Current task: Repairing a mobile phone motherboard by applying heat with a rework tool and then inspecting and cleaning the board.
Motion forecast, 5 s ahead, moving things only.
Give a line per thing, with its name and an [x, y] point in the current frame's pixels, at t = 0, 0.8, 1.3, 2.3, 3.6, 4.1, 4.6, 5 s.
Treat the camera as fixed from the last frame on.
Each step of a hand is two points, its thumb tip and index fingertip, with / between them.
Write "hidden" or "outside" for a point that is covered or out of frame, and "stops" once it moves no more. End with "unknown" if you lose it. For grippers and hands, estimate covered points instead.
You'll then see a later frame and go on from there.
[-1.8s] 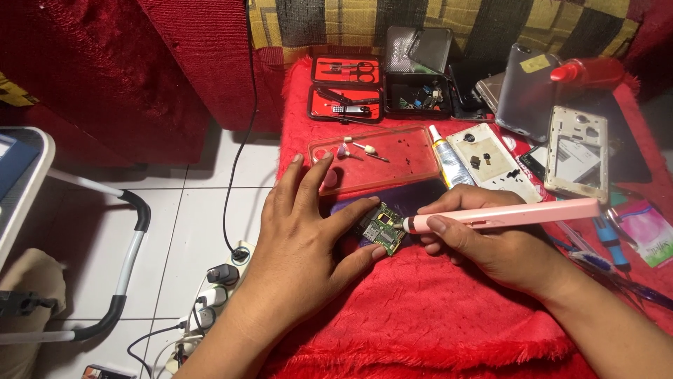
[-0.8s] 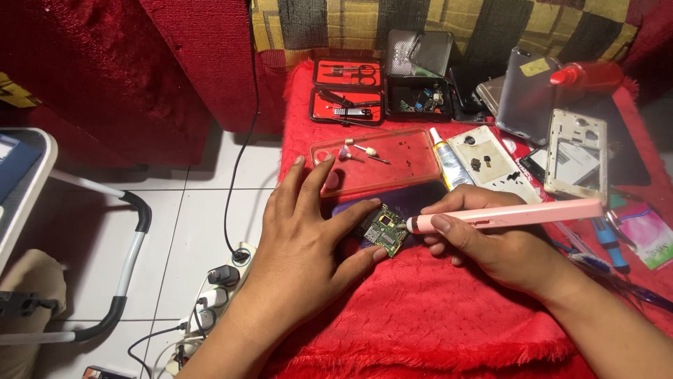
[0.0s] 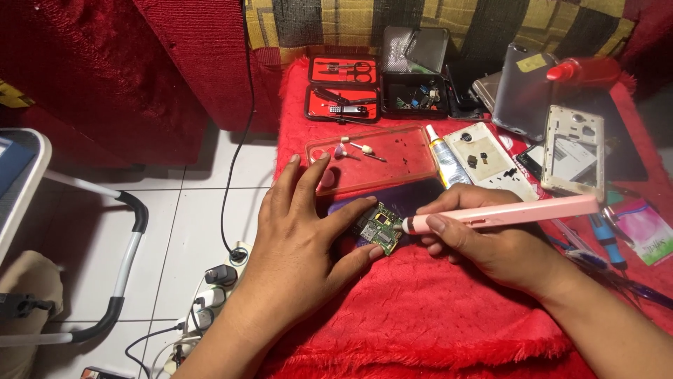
left hand: [379, 252]/[369, 199] [379, 251]/[369, 199] [378, 252]/[368, 200] [380, 252]/[370, 198] [379, 253]/[369, 199] [379, 252]/[369, 199] [377, 251]/[372, 198] [389, 290]/[389, 235]
right hand: [434, 224]/[420, 221] [440, 215]/[426, 214] [435, 219]/[423, 217] [433, 219]/[419, 213] [431, 218]/[419, 211] stops

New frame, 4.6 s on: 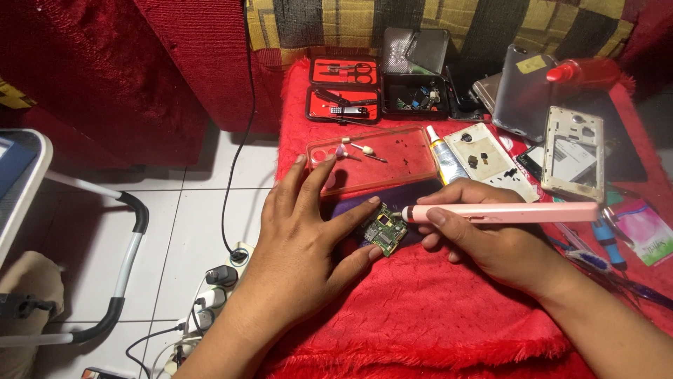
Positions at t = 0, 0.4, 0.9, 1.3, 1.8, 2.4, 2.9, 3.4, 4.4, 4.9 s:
pink pen-shaped rotary tool: [501, 213] [502, 220] [494, 209] [493, 207] [495, 202] [496, 202] [494, 201] [490, 204] [486, 202] [491, 200]
left hand: [379, 251]/[374, 200] [391, 290]/[391, 236] [375, 271]/[372, 250] [373, 269]/[373, 250] [373, 270]/[373, 249] [372, 271]/[372, 250] [368, 271]/[372, 250] [365, 272]/[372, 250] [366, 271]/[368, 250] [366, 270]/[374, 249]
right hand: [434, 215]/[420, 209] [430, 227]/[419, 208] [421, 229]/[414, 223] [423, 229]/[412, 223] [423, 224]/[414, 218] [423, 225]/[415, 220] [422, 224]/[414, 217] [420, 225]/[412, 216] [419, 223]/[407, 211] [420, 220]/[409, 211]

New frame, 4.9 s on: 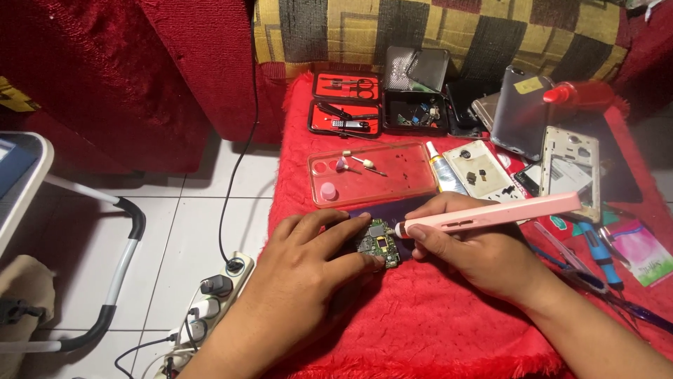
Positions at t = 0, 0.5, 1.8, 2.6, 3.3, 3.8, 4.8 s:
pink pen-shaped rotary tool: [489, 216] [490, 216] [507, 252] [507, 259] [506, 254] [501, 252] [500, 252]
left hand: [365, 282]/[374, 262] [366, 283]/[372, 262] [358, 275]/[368, 248] [355, 295]/[382, 253] stops
right hand: [419, 234]/[409, 224] [421, 233]/[410, 225] [439, 253]/[425, 229] [442, 264]/[430, 245] [444, 256]/[430, 238] stops

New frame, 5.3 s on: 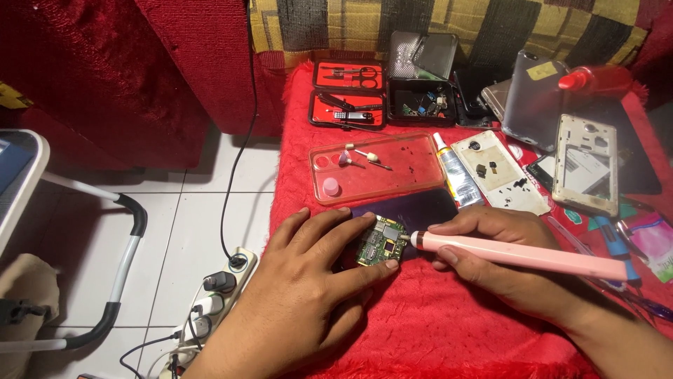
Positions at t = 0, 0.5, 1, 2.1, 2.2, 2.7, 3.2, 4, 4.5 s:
pink pen-shaped rotary tool: [517, 255] [524, 254] [519, 255] [515, 252] [514, 251] [520, 251] [529, 252] [506, 243] [507, 243]
left hand: [359, 307]/[389, 265] [359, 306]/[388, 266] [359, 307]/[378, 261] [359, 310]/[372, 270] [359, 310]/[372, 270] [359, 309]/[374, 270] [362, 302]/[370, 255] [357, 300]/[373, 251] [356, 301]/[374, 251]
right hand: [452, 260]/[435, 238] [455, 258]/[440, 239] [451, 260]/[435, 238] [449, 257]/[431, 234] [448, 255]/[432, 234] [451, 256]/[436, 239] [457, 237]/[435, 214] [432, 255]/[422, 243] [432, 253]/[420, 242]

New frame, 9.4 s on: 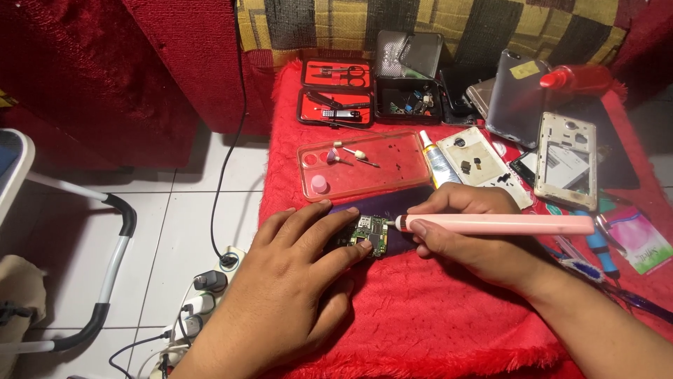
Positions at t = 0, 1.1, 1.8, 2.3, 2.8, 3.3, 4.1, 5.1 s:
pink pen-shaped rotary tool: [495, 224] [497, 227] [495, 235] [495, 236] [493, 235] stops
right hand: [422, 232]/[412, 223] [424, 239]/[420, 226] [423, 248]/[416, 235] stops

